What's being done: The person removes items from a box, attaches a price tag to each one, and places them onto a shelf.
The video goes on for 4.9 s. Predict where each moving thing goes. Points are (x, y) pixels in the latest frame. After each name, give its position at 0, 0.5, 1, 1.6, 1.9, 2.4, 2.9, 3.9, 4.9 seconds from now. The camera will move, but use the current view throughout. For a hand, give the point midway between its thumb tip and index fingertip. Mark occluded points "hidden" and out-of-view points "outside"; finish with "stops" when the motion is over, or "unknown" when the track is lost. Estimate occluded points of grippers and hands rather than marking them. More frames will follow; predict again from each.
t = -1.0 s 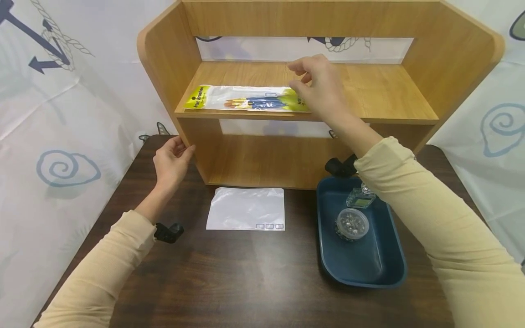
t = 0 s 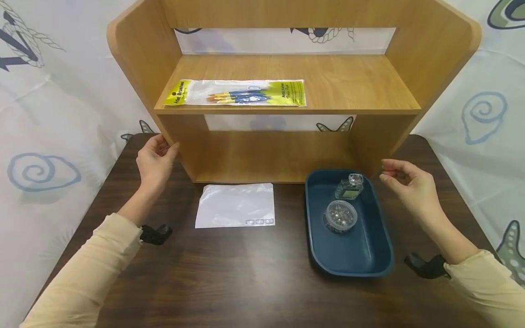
left hand: (168, 139) (169, 156) (212, 176) (308, 199) (326, 205) (336, 208) (336, 211) (335, 213) (334, 204)
right hand: (373, 170) (372, 186) (366, 189) stops

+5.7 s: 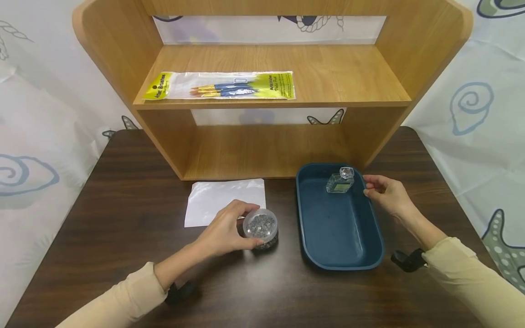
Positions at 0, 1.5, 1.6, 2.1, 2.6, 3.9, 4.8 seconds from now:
clear round jar of metal pins: (261, 229) (244, 240) stops
left hand: (254, 225) (238, 240) (238, 240) (223, 218) (182, 192) (186, 196) (185, 196)
right hand: (357, 185) (358, 185) (358, 185) (358, 185) (358, 185) (358, 184) (316, 165)

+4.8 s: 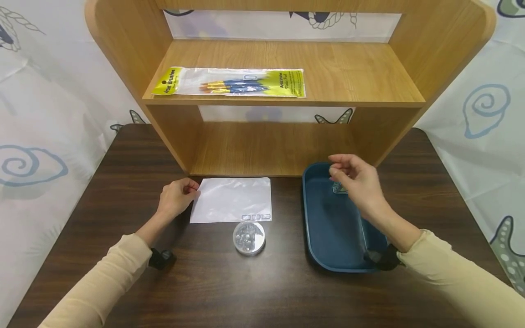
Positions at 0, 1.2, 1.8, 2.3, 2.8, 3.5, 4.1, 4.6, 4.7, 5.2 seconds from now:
white sticker backing sheet: (232, 200) (235, 198) (239, 191) (239, 187) (233, 174) (242, 171) (247, 173) stops
small blue-bordered price tag: (246, 217) (250, 218) (254, 212) (254, 209) (252, 191) (263, 186) (269, 188) (269, 190) stops
left hand: (191, 191) (192, 190) (195, 182) (195, 177) (188, 173) (196, 172) (202, 174) stops
right hand: (324, 165) (265, 180) (270, 172) (272, 168) (277, 179) (257, 189) (258, 191) stops

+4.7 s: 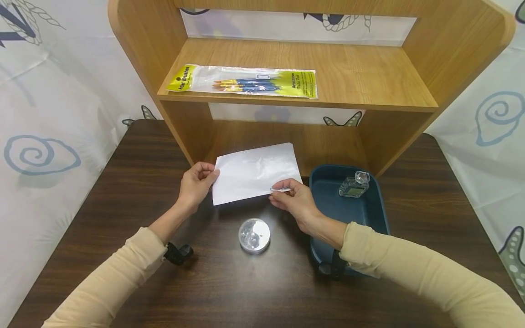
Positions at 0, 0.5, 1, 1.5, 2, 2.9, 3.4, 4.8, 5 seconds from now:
white sticker backing sheet: (256, 173) (258, 174) (255, 174) (237, 192) (234, 199) stops
small blue-bordered price tag: (276, 190) (278, 191) (274, 190) (278, 194) (281, 195) (281, 195) (282, 201) (254, 253) (253, 254)
left hand: (211, 171) (212, 173) (210, 173) (198, 179) (195, 185) (271, 197) (272, 200) (240, 253) (238, 257)
right hand: (265, 192) (268, 192) (267, 192) (273, 195) (275, 195) (278, 196) (279, 202) (254, 253) (252, 255)

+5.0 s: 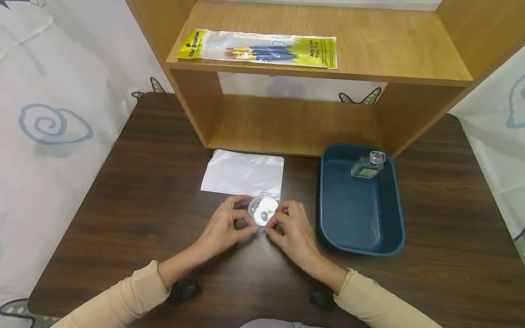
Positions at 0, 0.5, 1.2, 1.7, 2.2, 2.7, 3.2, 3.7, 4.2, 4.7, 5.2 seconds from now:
left hand: (247, 230) (246, 231) (247, 230) (247, 229) (247, 228) (245, 223) (238, 204) (186, 117) (189, 102) stops
right hand: (261, 229) (261, 230) (263, 229) (263, 228) (264, 221) (263, 212) (263, 207) (262, 206) (262, 208) stops

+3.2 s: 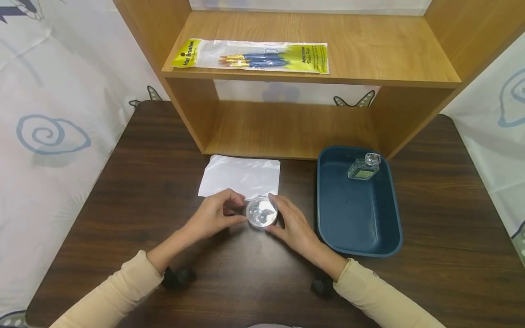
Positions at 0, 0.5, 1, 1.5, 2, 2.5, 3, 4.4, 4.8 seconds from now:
clear round jar of metal pins: (262, 213) (261, 213) (262, 213) (262, 215) (261, 216) (274, 210) (338, 151) (374, 49) (373, 50)
left hand: (236, 209) (183, 124) (185, 109) stops
right hand: (261, 212) (260, 211) (260, 212) (259, 214) (258, 215) (273, 207) (337, 153) (375, 43) (375, 44)

